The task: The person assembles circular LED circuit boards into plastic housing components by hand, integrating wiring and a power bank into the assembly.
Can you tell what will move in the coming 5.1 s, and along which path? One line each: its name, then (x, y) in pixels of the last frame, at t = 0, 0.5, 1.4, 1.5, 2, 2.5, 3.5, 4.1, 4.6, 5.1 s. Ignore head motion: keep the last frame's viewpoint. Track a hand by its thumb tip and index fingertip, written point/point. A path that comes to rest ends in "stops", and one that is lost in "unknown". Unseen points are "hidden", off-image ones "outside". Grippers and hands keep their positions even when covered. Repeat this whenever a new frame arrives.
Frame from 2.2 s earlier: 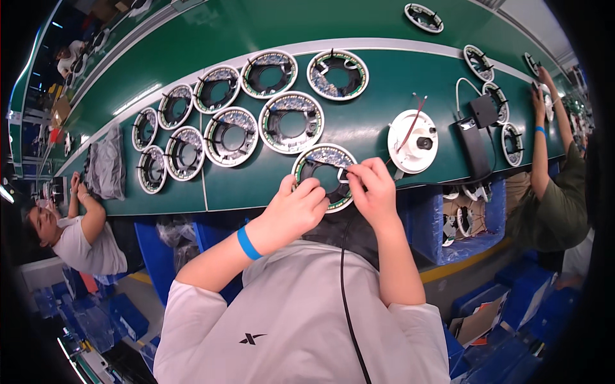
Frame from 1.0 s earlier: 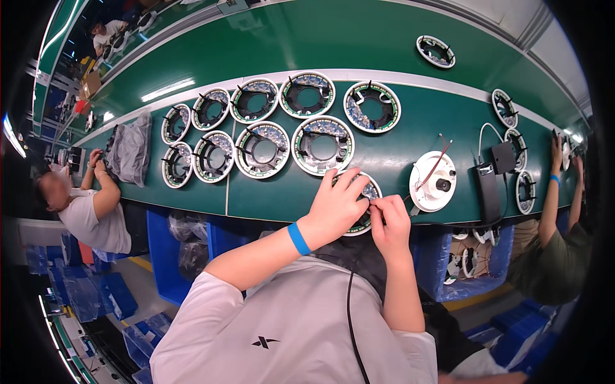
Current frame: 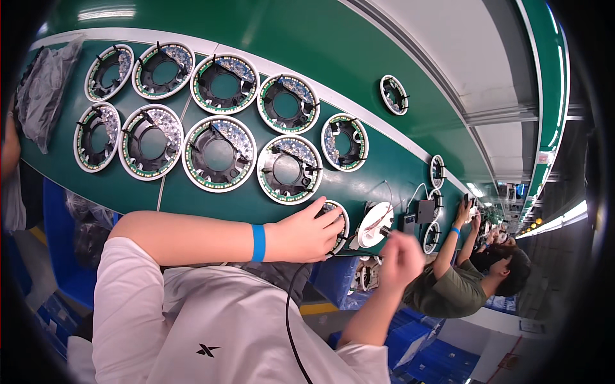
white round cover with wires: (376, 225) (376, 225) (376, 225) (376, 225) (378, 220) (387, 213) stops
white ring housing with LED board: (394, 95) (392, 94) (384, 146) stops
left hand: (321, 251)/(327, 232) (321, 261)/(327, 244) (306, 254)/(335, 231) stops
right hand: (387, 235)/(388, 234) (401, 101)/(400, 108) (426, 219)/(424, 215) (407, 242)/(407, 237) (357, 232)/(363, 234) (383, 224)/(386, 217) (363, 234)/(357, 232) (353, 227)/(345, 231) (346, 226)/(350, 230) (341, 219)/(340, 225)

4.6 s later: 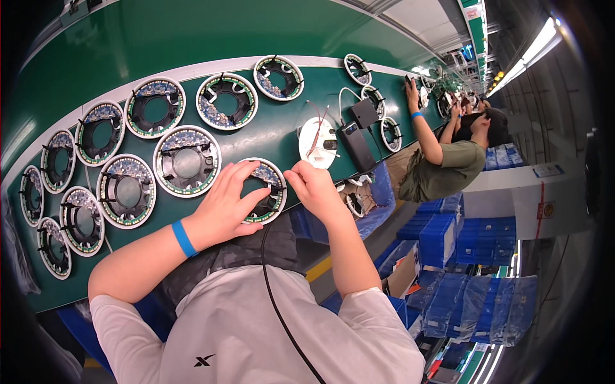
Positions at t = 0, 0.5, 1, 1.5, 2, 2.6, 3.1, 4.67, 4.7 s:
white ring housing with LED board: (257, 191) (256, 195) (254, 194) (254, 194) (258, 191) (258, 192) (261, 175) stops
left hand: (255, 227)/(267, 192) (270, 199)/(273, 182) (295, 176)/(295, 169) (290, 180)/(290, 173) (260, 209)/(261, 186) (256, 225)/(260, 182) (243, 197)/(267, 170) (251, 215)/(269, 192) (251, 216)/(268, 192)
right hand: (286, 175)/(293, 176) (273, 173)/(278, 179) (299, 161)/(306, 170) (297, 172)/(293, 175) (294, 170)/(294, 174) (276, 168)/(278, 170) (291, 165)/(294, 168) (283, 152)/(291, 153) (283, 152)/(291, 152)

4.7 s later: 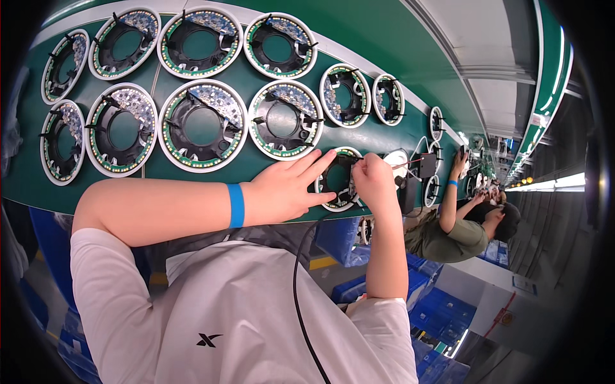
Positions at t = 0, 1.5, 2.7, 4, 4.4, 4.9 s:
left hand: (305, 208)/(336, 196) (295, 208)/(326, 197) (296, 203)/(321, 192) stops
right hand: (357, 164)/(363, 168) (366, 185)/(369, 182) (415, 158)/(407, 163) (426, 184)/(420, 175) (405, 188)/(399, 184) (365, 180)/(357, 187)

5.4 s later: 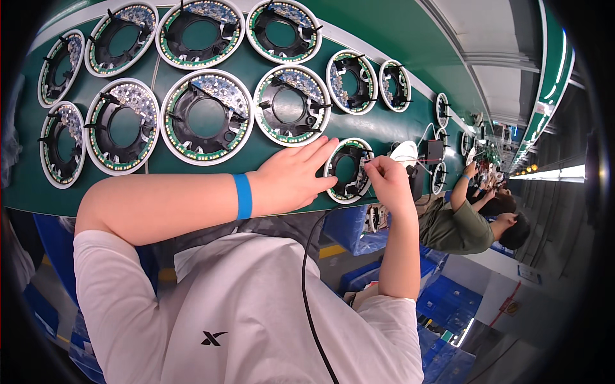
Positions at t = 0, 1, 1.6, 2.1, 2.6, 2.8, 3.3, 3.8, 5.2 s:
white ring housing with LED board: (349, 171) (350, 171) (348, 171) (347, 170) (349, 169) (346, 168) (348, 160) (339, 161) (346, 163)
left hand: (310, 196)/(334, 181) (314, 194)/(340, 179) (311, 194)/(335, 179) (307, 202)/(347, 189) (302, 206)/(340, 191) (301, 206)/(338, 190) (302, 204)/(341, 182) (295, 207)/(332, 185) (305, 209)/(344, 186)
right hand: (368, 165)/(368, 169) (369, 166)/(371, 169) (365, 165)/(367, 169) (360, 163)/(363, 166) (430, 183)/(430, 175) (430, 170)/(435, 159) (414, 161)/(413, 152) (421, 172)/(422, 163) (362, 170)/(363, 172)

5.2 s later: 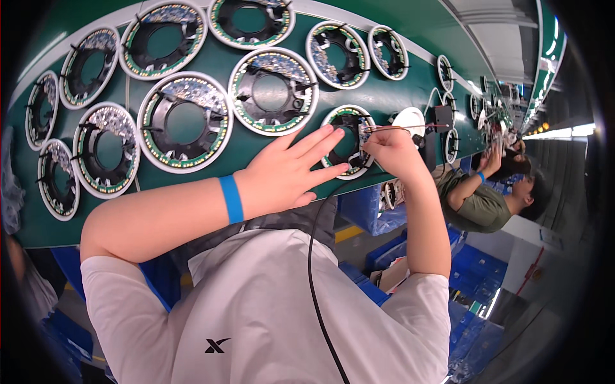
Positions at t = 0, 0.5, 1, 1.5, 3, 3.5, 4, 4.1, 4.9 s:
right hand: (367, 147)/(368, 149) (370, 145)/(374, 148) (370, 145)/(378, 147) (371, 143)/(382, 147) (422, 143)/(414, 131) (388, 166)/(389, 165) (378, 143)/(378, 145) (375, 141)/(376, 143) (370, 136)/(376, 139)

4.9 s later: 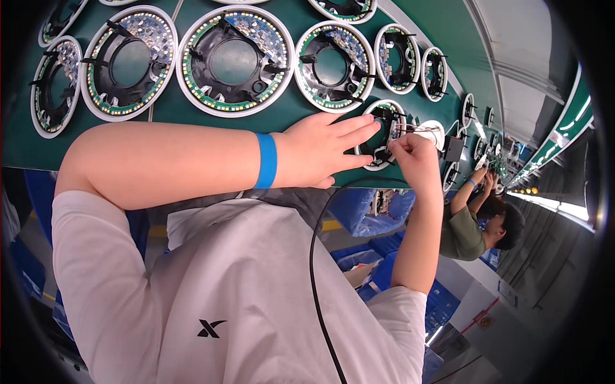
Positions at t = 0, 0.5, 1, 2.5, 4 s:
white ring housing with LED board: (381, 134) (375, 134) (365, 142) (481, 48) (481, 48)
white round cover with wires: (430, 138) (430, 138) (412, 139) (492, 70) (492, 70)
white ring housing with LED board: (434, 74) (434, 74) (434, 74) (391, 59) (352, 119)
left hand: (331, 179)/(371, 161) (334, 162)/(367, 136) (335, 117)/(350, 87) (400, 131)/(411, 120) (337, 155)/(343, 146)
right hand: (392, 144)/(396, 148) (437, 146)/(436, 144) (413, 142)/(406, 138) (418, 69)/(417, 62) (388, 127)/(389, 121)

